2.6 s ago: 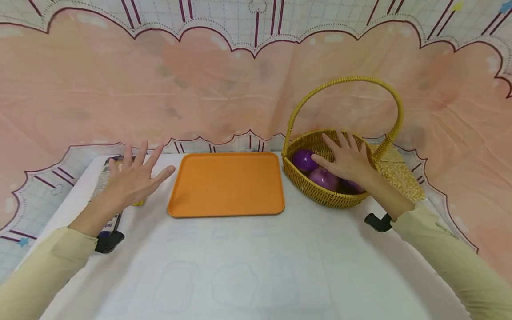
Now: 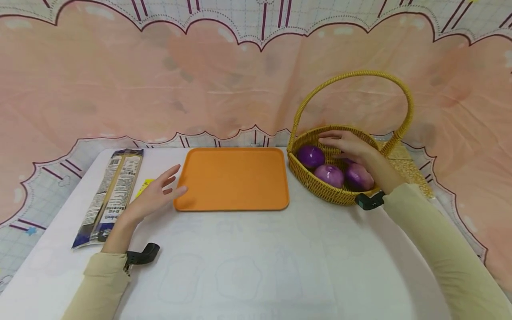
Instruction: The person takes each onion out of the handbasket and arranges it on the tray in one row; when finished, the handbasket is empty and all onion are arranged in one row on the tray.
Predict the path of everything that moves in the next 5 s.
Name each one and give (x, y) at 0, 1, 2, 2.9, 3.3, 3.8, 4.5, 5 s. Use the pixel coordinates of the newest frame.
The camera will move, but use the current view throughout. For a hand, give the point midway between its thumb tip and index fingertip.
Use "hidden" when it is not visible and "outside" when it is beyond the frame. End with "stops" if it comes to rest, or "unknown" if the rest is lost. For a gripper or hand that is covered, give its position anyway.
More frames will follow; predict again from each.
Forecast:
left hand: (178, 177) (183, 188) (181, 189) unknown
right hand: (314, 138) (307, 142) (299, 148) stops

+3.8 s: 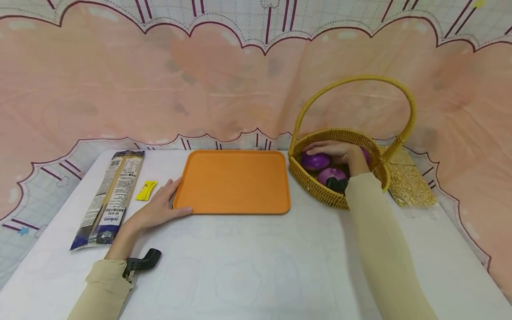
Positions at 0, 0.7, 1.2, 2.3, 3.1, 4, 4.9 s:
dark purple onion: (315, 159) (315, 160) (315, 158) (317, 142) (316, 127) (322, 140) (283, 173)
right hand: (300, 153) (299, 153) (299, 152) (298, 133) (306, 116) (311, 125) (269, 161)

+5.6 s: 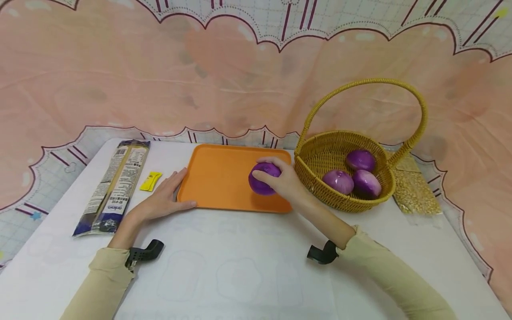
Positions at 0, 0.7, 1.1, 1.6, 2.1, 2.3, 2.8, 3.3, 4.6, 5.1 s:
dark purple onion: (265, 179) (252, 178) (246, 167) (232, 155) (215, 149) (211, 151) (206, 150) stops
right hand: (250, 167) (238, 165) (233, 155) (220, 147) (204, 145) (200, 146) stops

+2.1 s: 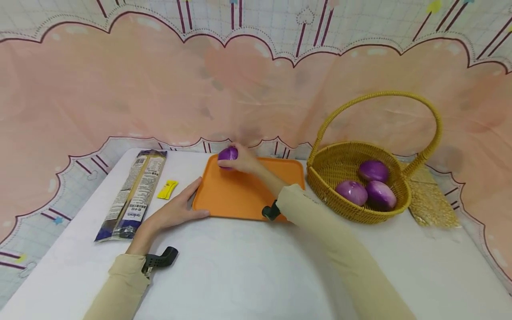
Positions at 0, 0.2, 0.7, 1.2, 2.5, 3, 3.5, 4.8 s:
dark purple onion: (229, 158) (225, 160) (220, 159) stops
right hand: (219, 154) (214, 155) (210, 153) (208, 154) (210, 154) (211, 155) (224, 145) (307, 180)

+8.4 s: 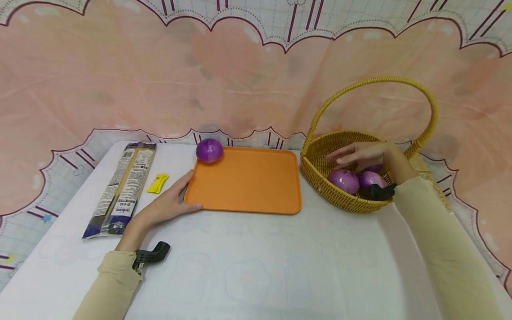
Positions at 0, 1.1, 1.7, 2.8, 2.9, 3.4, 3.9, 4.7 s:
light purple onion: (343, 182) (336, 174) (333, 172) (336, 156) (336, 156) (337, 146) (334, 135) (341, 125)
right hand: (327, 161) (318, 172) (313, 172) (316, 150) (316, 148) (324, 137) (323, 124) (331, 114)

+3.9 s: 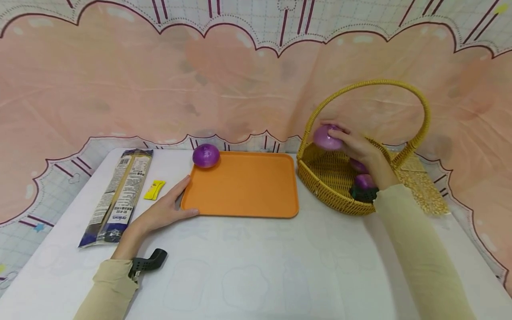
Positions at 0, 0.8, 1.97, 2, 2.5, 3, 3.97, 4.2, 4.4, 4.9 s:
light purple onion: (329, 137) (334, 127) (337, 147) (337, 147) (319, 161) (295, 174) (268, 177) (261, 171) (255, 168) (244, 158)
right hand: (317, 127) (325, 116) (330, 133) (331, 133) (316, 145) (286, 162) (258, 165) (250, 160) (244, 158) (232, 151)

